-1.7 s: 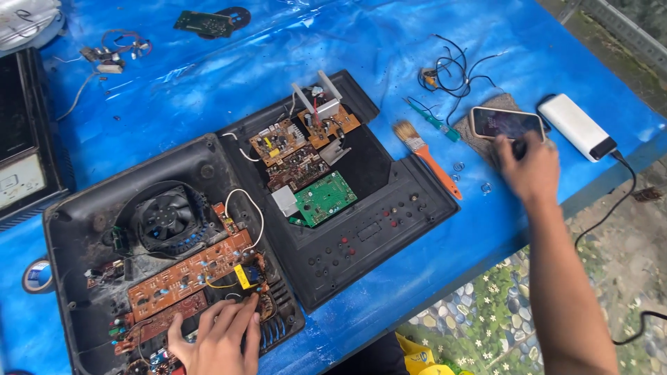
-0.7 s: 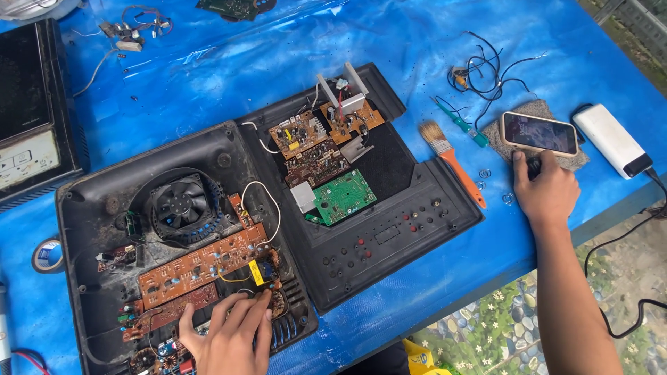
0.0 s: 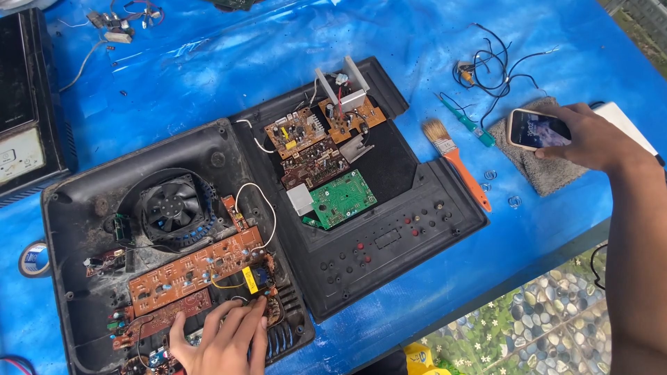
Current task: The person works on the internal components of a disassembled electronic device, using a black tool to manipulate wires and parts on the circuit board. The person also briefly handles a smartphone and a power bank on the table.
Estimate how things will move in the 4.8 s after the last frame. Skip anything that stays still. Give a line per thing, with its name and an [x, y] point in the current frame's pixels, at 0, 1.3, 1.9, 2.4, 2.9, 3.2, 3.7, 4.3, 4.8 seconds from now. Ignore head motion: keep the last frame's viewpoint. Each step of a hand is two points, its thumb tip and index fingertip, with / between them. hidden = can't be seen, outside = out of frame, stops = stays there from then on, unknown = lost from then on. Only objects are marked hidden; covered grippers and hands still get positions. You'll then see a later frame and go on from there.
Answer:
black hand tool: hidden hidden [463, 214] [293, 297] [268, 308] [262, 308] [281, 326] [274, 353] [278, 313]
smartphone in a light case: [546, 131] [545, 131] [515, 155] stops
left hand: [262, 320]/[263, 305] [261, 319]/[262, 301] [264, 329]/[266, 308] [261, 326]/[260, 308] [253, 329]/[259, 328] [257, 326]/[259, 326] [268, 332]/[268, 307] [263, 332]/[267, 306] [264, 330]/[266, 311]
right hand: [540, 154]/[543, 104] [537, 155]/[545, 106] [433, 199]/[446, 220] [279, 278]/[295, 316] [252, 287]/[269, 326] [251, 284]/[262, 322] [261, 338]/[265, 314] outside/[255, 345] [265, 328]/[266, 305]

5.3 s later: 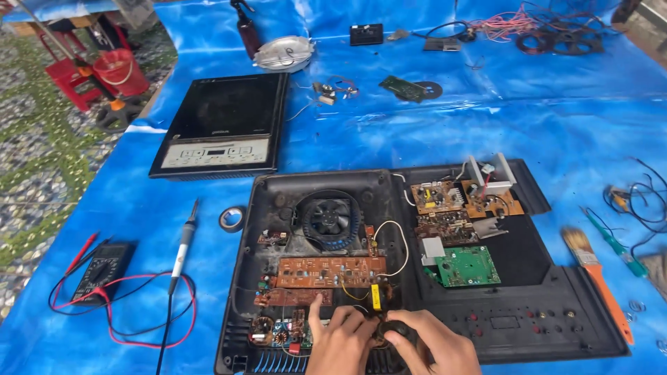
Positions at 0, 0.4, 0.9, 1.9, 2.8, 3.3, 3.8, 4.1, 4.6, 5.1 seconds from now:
black hand tool: [399, 331] [400, 331] [395, 332] [399, 345] [406, 329] [407, 331] [397, 335] [393, 311] [393, 342] [379, 353]
left hand: [376, 337]/[376, 324] [372, 338]/[374, 329] [369, 337]/[375, 331] [363, 342]/[374, 337] [385, 330]/[381, 334] [384, 329]/[380, 332] [375, 337]/[374, 338] [363, 341]/[372, 337] [357, 343]/[373, 327] [364, 341]/[371, 331]
right hand: [390, 330]/[385, 315] [394, 332]/[390, 317] [400, 340]/[388, 315] [397, 353]/[385, 331] [396, 322]/[396, 319] [415, 324]/[415, 335] [395, 352]/[407, 340] [390, 328]/[405, 319] [393, 352]/[410, 345] [378, 361]/[402, 367]

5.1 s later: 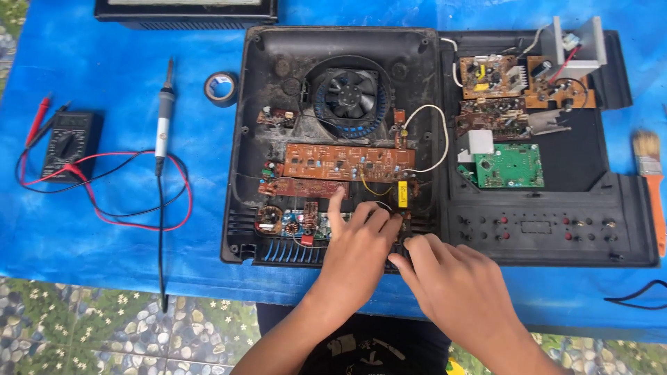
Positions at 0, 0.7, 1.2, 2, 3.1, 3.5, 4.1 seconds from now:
right hand: [400, 258]/[426, 265] [466, 231]/[441, 264] [480, 232]/[457, 272] [502, 221]/[474, 277] [497, 213]/[467, 269] [479, 211]/[455, 266] [487, 213]/[463, 271]

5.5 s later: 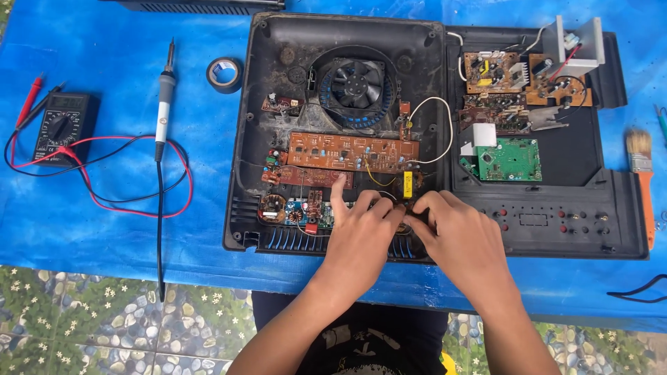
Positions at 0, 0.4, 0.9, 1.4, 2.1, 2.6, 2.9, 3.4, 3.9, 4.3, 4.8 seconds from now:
black hand tool: [419, 216] [419, 216] [418, 217] [408, 228] hidden hidden hidden [410, 233] [426, 202] [434, 202] hidden
left hand: [389, 225]/[398, 214] [388, 225]/[397, 215] [389, 226]/[396, 217] [379, 233]/[395, 215] [381, 230]/[395, 215] [391, 228]/[393, 231] [386, 233]/[391, 241] [382, 238]/[392, 247] [395, 231]/[389, 248] [389, 231]/[392, 240] [385, 231]/[401, 220]
right hand: [418, 222]/[418, 212] [411, 221]/[416, 215] [415, 222]/[420, 224] [405, 233]/[406, 223] [403, 228]/[410, 229] [405, 229]/[410, 233] [405, 229]/[410, 228] [407, 236]/[414, 234] [408, 211]/[423, 207] [420, 208]/[428, 206] [541, 210]/[511, 249]

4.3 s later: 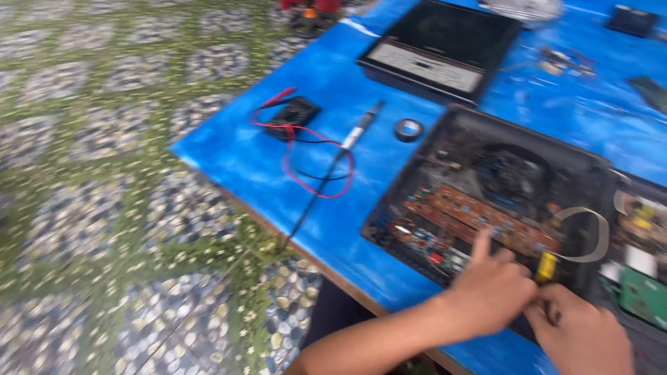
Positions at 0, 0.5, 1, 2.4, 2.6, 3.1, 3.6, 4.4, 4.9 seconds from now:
black hand tool: [549, 310] hidden hidden [584, 277] stops
left hand: [511, 292]/[509, 305] [505, 290]/[527, 288] [502, 290]/[524, 289] [530, 303]/[528, 292] [533, 301]/[522, 297] [533, 306]/[524, 302] [528, 311]/[527, 297] [533, 312]/[528, 295] [527, 306]/[528, 295]
right hand: [530, 308]/[539, 312] outside [635, 242]/[602, 289] [577, 266]/[551, 260] [569, 272]/[554, 263] [570, 275]/[555, 265] [570, 276]/[558, 263] [566, 276]/[559, 259] [568, 275]/[562, 259]

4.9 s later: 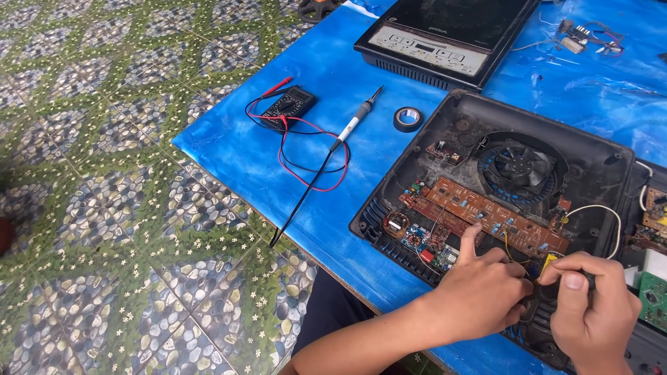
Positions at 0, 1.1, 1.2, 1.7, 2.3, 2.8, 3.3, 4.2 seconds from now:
black hand tool: [582, 281] [584, 281] [584, 280] [626, 294] [553, 316] [527, 320] outside [409, 260]
left hand: [519, 308]/[521, 296] [518, 308]/[521, 298] [518, 311]/[521, 299] [517, 320]/[530, 296] [534, 357]/[514, 297] [538, 357]/[511, 294] [524, 357]/[516, 294] [406, 284]/[407, 271]
right hand: [565, 277]/[562, 258] [566, 278]/[566, 258] [565, 279]/[565, 257] [594, 284]/[581, 272] [530, 313]/[525, 314] [522, 318]/[525, 322] [664, 307]/[654, 313] outside

